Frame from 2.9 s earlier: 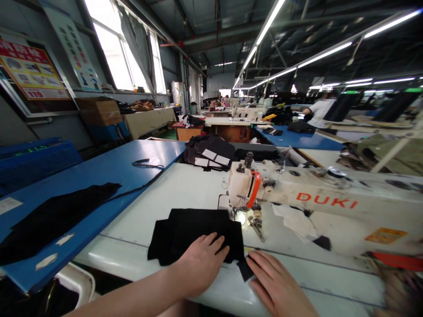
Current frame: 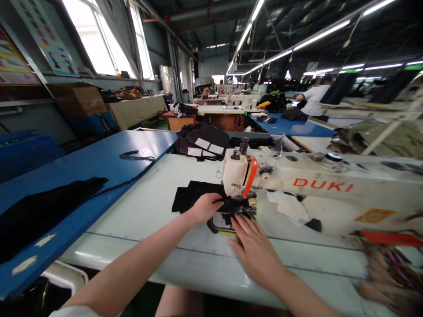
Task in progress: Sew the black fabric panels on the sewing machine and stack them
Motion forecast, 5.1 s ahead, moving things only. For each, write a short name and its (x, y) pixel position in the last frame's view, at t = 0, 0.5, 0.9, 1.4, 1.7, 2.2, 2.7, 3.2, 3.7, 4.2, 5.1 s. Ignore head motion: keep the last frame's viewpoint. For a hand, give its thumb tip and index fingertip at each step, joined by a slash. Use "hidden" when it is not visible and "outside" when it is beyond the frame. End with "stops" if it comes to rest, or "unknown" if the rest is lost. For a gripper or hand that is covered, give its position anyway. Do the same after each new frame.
left hand: (222, 203)/(223, 207) (223, 203)/(225, 207) (223, 209)/(227, 212) (223, 211)/(228, 211) (224, 214)/(230, 214) (225, 220)/(229, 219) stops
right hand: (232, 239)/(231, 220) (234, 228)/(231, 215) (234, 228)/(232, 215) (235, 228)/(232, 217) (235, 228)/(231, 221) (255, 226)/(247, 219) (239, 227)/(233, 218) stops

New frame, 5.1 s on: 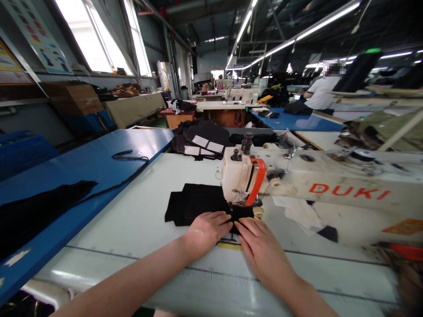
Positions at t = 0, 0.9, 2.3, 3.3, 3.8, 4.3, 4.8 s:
left hand: (227, 230)/(233, 226) (227, 230)/(233, 226) (225, 231)/(231, 226) (225, 232)/(231, 227) (226, 229)/(231, 223) (226, 224)/(231, 220) (226, 222)/(233, 218)
right hand: (242, 237)/(234, 224) (242, 236)/(234, 224) (244, 237)/(233, 226) (243, 236)/(233, 225) (243, 232)/(233, 221) (242, 229)/(234, 219) (242, 226)/(234, 215)

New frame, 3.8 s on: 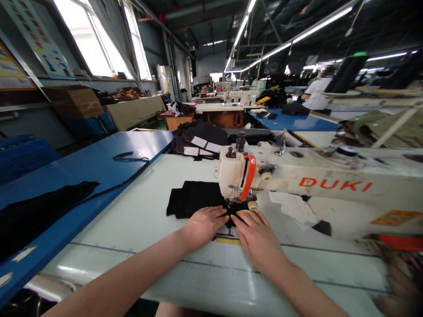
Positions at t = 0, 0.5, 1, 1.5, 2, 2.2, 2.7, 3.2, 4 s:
black notched fabric panel: (207, 201) (206, 199) (205, 198) (207, 197) (207, 196) (206, 197) (206, 197) (174, 249) (171, 252)
left hand: (223, 224)/(229, 219) (223, 221)/(229, 216) (223, 218)/(230, 214) (223, 216)/(229, 213) (224, 216)/(230, 212) (223, 216)/(230, 213) (222, 220)/(227, 216) (194, 285)/(207, 272) (190, 292)/(202, 281)
right hand: (240, 227)/(230, 217) (239, 224)/(231, 215) (239, 221)/(231, 212) (239, 221)/(232, 210) (239, 220)/(232, 210) (239, 221)/(232, 210) (239, 224)/(231, 215) (238, 276)/(223, 264) (210, 237)/(210, 245)

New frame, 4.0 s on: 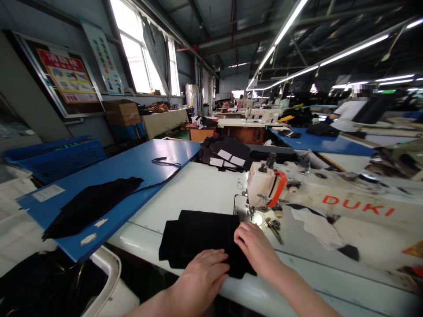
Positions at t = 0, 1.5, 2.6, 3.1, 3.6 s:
left hand: (224, 275)/(232, 269) (221, 265)/(229, 265) (227, 247)/(231, 250) (224, 248)/(229, 252) (224, 250)/(228, 255)

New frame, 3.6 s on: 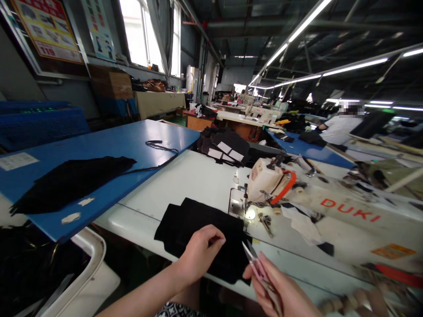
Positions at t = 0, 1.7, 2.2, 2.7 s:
black notched fabric panel: (202, 238) (202, 238) (209, 239) (241, 268)
left hand: (222, 240)/(225, 245) (209, 299)/(220, 288) (208, 276)/(219, 260) (220, 251)/(218, 258)

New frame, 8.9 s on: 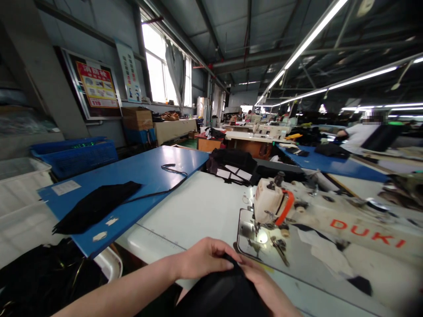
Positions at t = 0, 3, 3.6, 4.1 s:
black notched fabric panel: (221, 295) (213, 248) stops
small black fabric tab: hidden (300, 231) (310, 261) (309, 257)
left hand: (237, 267)/(243, 263) (229, 281)/(242, 274) stops
right hand: (233, 264)/(228, 258) (309, 235)/(301, 232) (326, 276)/(316, 270) (326, 267)/(319, 271)

